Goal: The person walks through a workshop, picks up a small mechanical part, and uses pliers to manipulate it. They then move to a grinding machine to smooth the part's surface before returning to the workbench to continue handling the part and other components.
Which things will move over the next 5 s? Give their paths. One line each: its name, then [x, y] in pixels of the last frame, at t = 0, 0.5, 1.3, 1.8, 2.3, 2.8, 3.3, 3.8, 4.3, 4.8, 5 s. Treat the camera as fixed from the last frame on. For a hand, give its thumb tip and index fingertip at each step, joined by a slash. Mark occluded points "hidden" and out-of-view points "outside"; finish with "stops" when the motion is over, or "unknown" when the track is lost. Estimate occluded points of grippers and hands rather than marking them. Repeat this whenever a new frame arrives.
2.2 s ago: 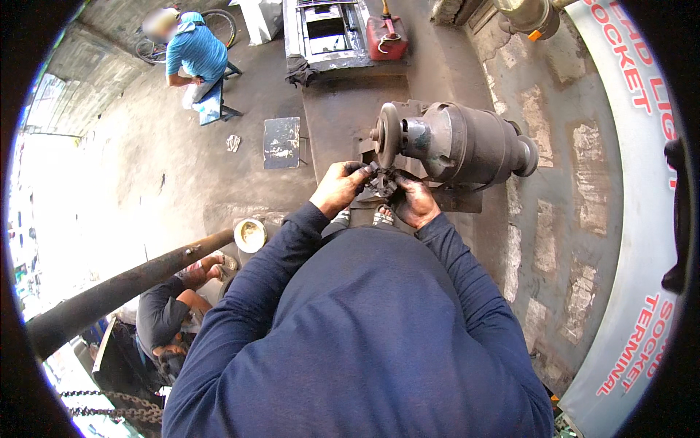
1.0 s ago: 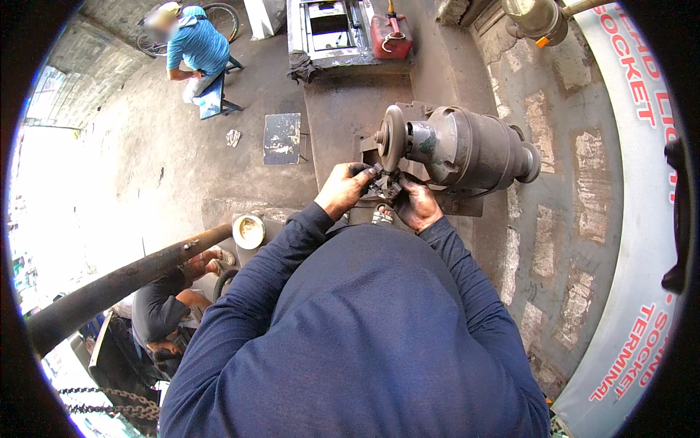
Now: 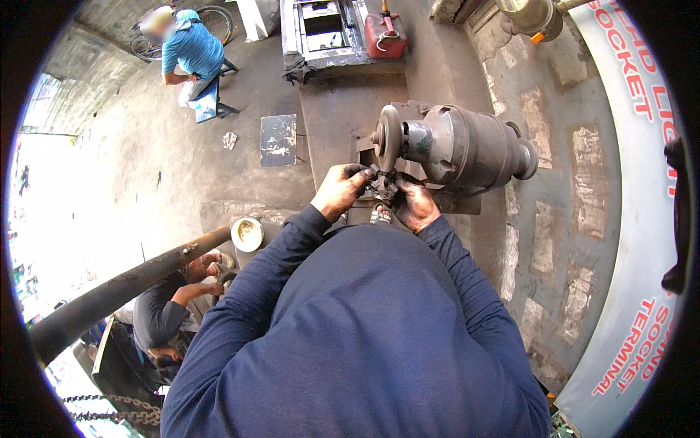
small round metal brush holder: [381, 186] [378, 202] [369, 248] [404, 228] [462, 292] [497, 332] [517, 357] [504, 410] outside [525, 436] [530, 431]
left hand: [372, 173]/[374, 176] [366, 196]/[371, 195] [367, 240]/[360, 242] [400, 226]/[410, 227] [433, 238]/[436, 234] [467, 315]/[465, 311] [517, 358]/[519, 351] [506, 410]/[504, 410] [515, 437]/[513, 437] [527, 435]/[526, 434] [530, 431]/[529, 430]
right hand: [397, 174]/[381, 169] [426, 209]/[419, 209] [413, 196]/[413, 200] [406, 363]/[401, 363] [336, 346]/[335, 343] [410, 382]/[405, 380] [406, 409]/[404, 407] [419, 419]/[416, 416] outside outside outside

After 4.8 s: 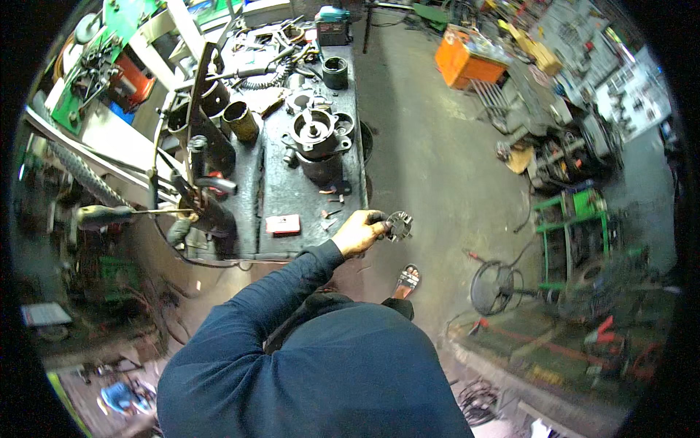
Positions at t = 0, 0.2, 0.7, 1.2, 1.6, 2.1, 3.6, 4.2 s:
small round metal brush holder: [398, 226] [404, 190] [387, 163] [375, 122] [376, 109] [372, 77] [351, 127] [340, 164]
starter motor housing: [315, 134] [315, 134] [315, 134] [315, 134] [315, 134] [312, 139] [259, 140] [259, 140]
left hand: [387, 225]/[388, 226] [394, 197]/[394, 199] [376, 173]/[378, 176] [369, 145]/[373, 146] [374, 130]/[375, 137] [347, 155]/[300, 176] [358, 182]/[340, 178] [338, 225]/[323, 220]
right hand: [416, 362]/[414, 363] [464, 316]/[464, 317] [433, 159]/[435, 161] [388, 121]/[376, 135] [379, 117]/[373, 126] [383, 82]/[375, 77] [365, 132]/[356, 129] [345, 164]/[338, 161]

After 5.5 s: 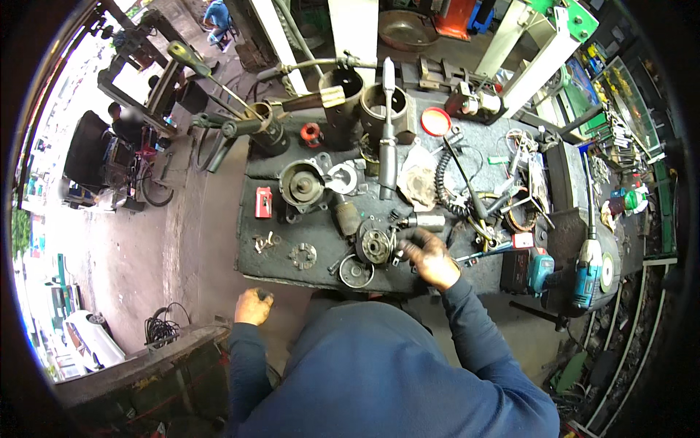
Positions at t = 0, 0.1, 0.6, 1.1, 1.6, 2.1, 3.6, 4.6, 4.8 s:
green lighter: [498, 160] [498, 160] [498, 160] [503, 144] [509, 124] [442, 99] [401, 57] [483, 150] [433, 185]
left hand: [271, 291]/[263, 288] [280, 305]/[281, 309] [290, 315]/[296, 317] [305, 339]/[304, 337] [200, 167]/[193, 158] [291, 60]/[283, 57] [295, 71]/[296, 67] [298, 72]/[298, 70] [283, 74]/[284, 73]
right hand: [404, 236]/[401, 231] [391, 276]/[392, 270] [497, 183]/[496, 182] [486, 163]/[488, 165] [510, 136]/[505, 121] [445, 108]/[439, 93] [397, 62]/[398, 44] [474, 165]/[483, 142] [420, 181]/[426, 169]

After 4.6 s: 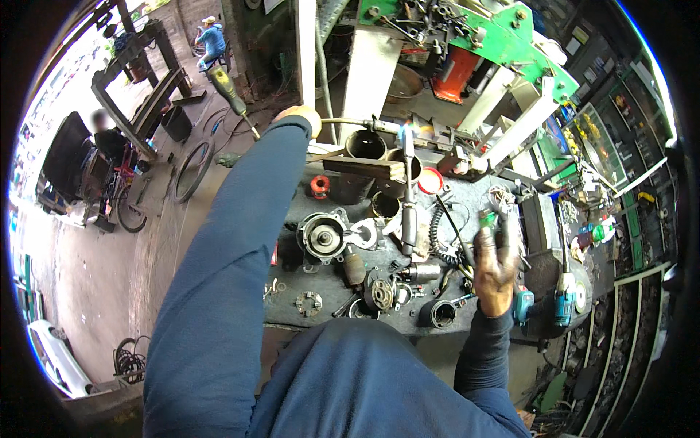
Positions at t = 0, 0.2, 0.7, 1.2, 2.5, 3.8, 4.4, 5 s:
green lighter: [489, 220] [441, 246] [428, 219] [451, 305] hidden hidden hidden hidden
large soldering iron with dark handle: [409, 199] [409, 199] [411, 195] [405, 189] [405, 189] [436, 241] [418, 185] [419, 191]
left hand: [315, 127]/[312, 124] [300, 126]/[298, 125] [304, 124]/[302, 123] [310, 120]/[307, 119] [244, 387]/[238, 387] [246, 357]/[242, 358] [258, 372]/[259, 373] [254, 349]/[253, 350]
right hand: [481, 231]/[486, 212] [430, 242]/[432, 231] [410, 216]/[414, 211] [436, 300]/[440, 292] [460, 218]/[458, 210] [420, 288]/[422, 277] [408, 201]/[410, 203] [424, 213]/[425, 209]

